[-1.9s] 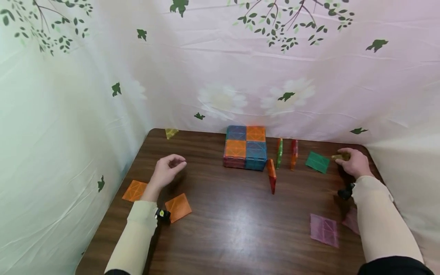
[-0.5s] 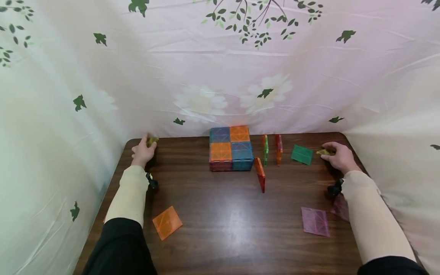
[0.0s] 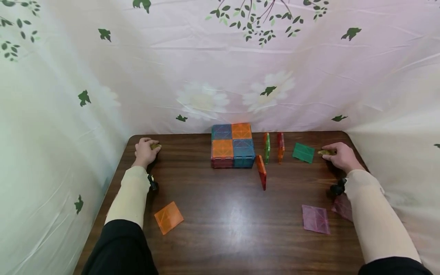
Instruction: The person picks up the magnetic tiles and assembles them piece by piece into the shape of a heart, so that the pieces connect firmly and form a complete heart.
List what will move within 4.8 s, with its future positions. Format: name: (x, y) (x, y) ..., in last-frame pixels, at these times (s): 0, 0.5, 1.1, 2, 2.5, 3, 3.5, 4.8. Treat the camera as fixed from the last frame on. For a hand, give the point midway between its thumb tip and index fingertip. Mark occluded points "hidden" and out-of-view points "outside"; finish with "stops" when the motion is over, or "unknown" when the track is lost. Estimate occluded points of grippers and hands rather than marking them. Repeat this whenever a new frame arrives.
yellow triangle tile: (155, 146) (154, 156) (176, 173) (222, 196) (226, 196) (229, 200) stops
yellow triangle tile: (326, 153) (327, 159) (330, 165) (245, 195) (239, 196) (238, 201) stops
left hand: (160, 144) (159, 157) (185, 174) (235, 197) (236, 198) (235, 202) stops
right hand: (329, 153) (330, 160) (329, 168) (245, 199) (244, 199) (249, 199) (339, 176) (372, 189)

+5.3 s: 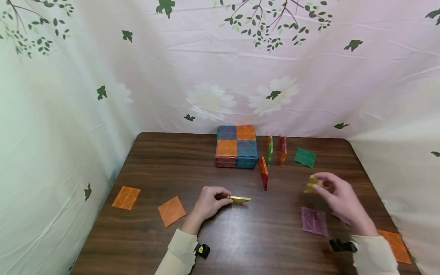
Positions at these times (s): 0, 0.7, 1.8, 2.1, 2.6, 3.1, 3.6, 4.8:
yellow triangle tile: (234, 199) (235, 198) (243, 206) (265, 188) (277, 176) (242, 200) (228, 196) (217, 200)
yellow triangle tile: (243, 199) (242, 198) (251, 206) (275, 192) (286, 181) (253, 201) (237, 198) (225, 195)
yellow triangle tile: (313, 184) (258, 200) (261, 208) (285, 198) (297, 193) (265, 202) (247, 201) (233, 191)
purple square tile: (314, 222) (314, 222) (314, 222) (314, 222) (314, 222) (314, 222) hidden (272, 211)
left hand: (236, 200) (238, 200) (240, 202) (234, 201) (234, 201) (251, 204) (234, 199) (222, 204)
right hand: (319, 184) (265, 203) (266, 214) (292, 205) (299, 194) (267, 207) (303, 207) (279, 214)

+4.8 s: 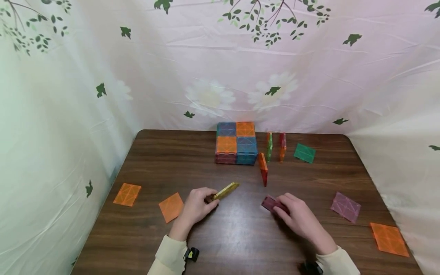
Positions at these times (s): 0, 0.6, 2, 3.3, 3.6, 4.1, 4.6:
yellow triangle tile: (217, 196) (219, 201) (224, 207) hidden (226, 204) stops
yellow triangle tile: (233, 186) (234, 188) (229, 185) hidden (226, 181) stops
purple square tile: (272, 205) (249, 184) (239, 183) (237, 176) stops
orange and red trapezoid tile panel: (263, 169) (263, 169) (263, 169) (264, 162) (266, 174) (252, 186) (249, 184)
left hand: (222, 200) (224, 205) (234, 193) unknown
right hand: (279, 209) (255, 189) (250, 185) (273, 167) (275, 181) (261, 196) (255, 191)

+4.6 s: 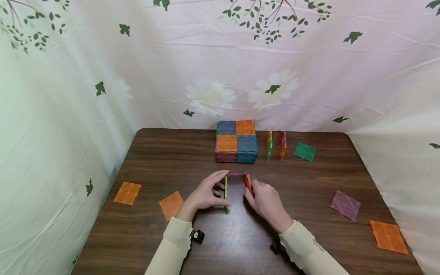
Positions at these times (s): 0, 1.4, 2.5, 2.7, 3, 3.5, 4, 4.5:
purple square tile: (345, 205) (345, 205) (345, 202) (336, 201) (317, 204) (286, 204) (253, 211) (241, 208)
right hand: (254, 192) (257, 189) (349, 204) (342, 203) (322, 200) (291, 201) (260, 208) (244, 206)

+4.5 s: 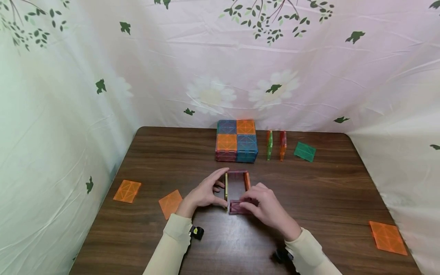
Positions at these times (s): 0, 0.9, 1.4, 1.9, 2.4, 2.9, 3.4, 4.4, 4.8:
yellow triangle tile: (226, 199) (227, 199) (226, 200) (226, 200) (227, 205) (227, 205) (227, 205) (227, 205) (232, 208)
yellow triangle tile: (226, 188) (227, 188) (227, 189) (226, 190) (227, 191) (227, 191) hidden hidden (227, 201)
yellow triangle tile: (227, 179) (227, 179) (227, 180) (227, 181) (227, 182) (227, 182) hidden hidden (223, 194)
purple square tile: (236, 174) (236, 174) (236, 174) (236, 174) (236, 174) (236, 174) (236, 174) (225, 175) (220, 176)
orange square tile: (171, 204) (171, 204) (171, 204) (171, 204) (171, 204) (176, 207) (222, 188) (241, 187) (236, 185)
left hand: (231, 187) (232, 188) (233, 188) (230, 190) (196, 199) (180, 205) (225, 188) (240, 181) (232, 182)
right hand: (243, 205) (240, 203) (252, 193) (281, 183) (271, 188) (272, 187) (277, 191) (253, 202) (256, 196)

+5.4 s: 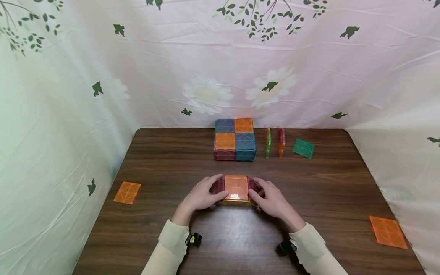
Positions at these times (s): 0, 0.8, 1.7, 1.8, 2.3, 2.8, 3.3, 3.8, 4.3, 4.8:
purple square tile: (219, 186) (219, 184) (219, 177) (219, 176) (219, 167) (218, 162) (218, 160) (215, 161) hidden hidden
purple square tile: (254, 188) (253, 186) (255, 176) (254, 176) (252, 167) (252, 162) (252, 162) (249, 164) (236, 174) (228, 175)
orange and red trapezoid tile panel: hidden hidden (238, 174) (237, 173) (236, 164) (235, 158) (236, 158) (233, 159) (223, 164) (215, 163)
orange square tile: (236, 188) (236, 186) (237, 189) (236, 187) (236, 176) (235, 170) (235, 170) (232, 172) (217, 175) (207, 174)
left hand: (228, 185) (230, 183) (225, 177) (225, 176) (225, 167) (224, 164) (223, 159) (222, 158) (214, 164) (211, 165)
right hand: (255, 186) (252, 185) (257, 179) (256, 178) (254, 168) (254, 164) (255, 160) (251, 162) (245, 171) (243, 171)

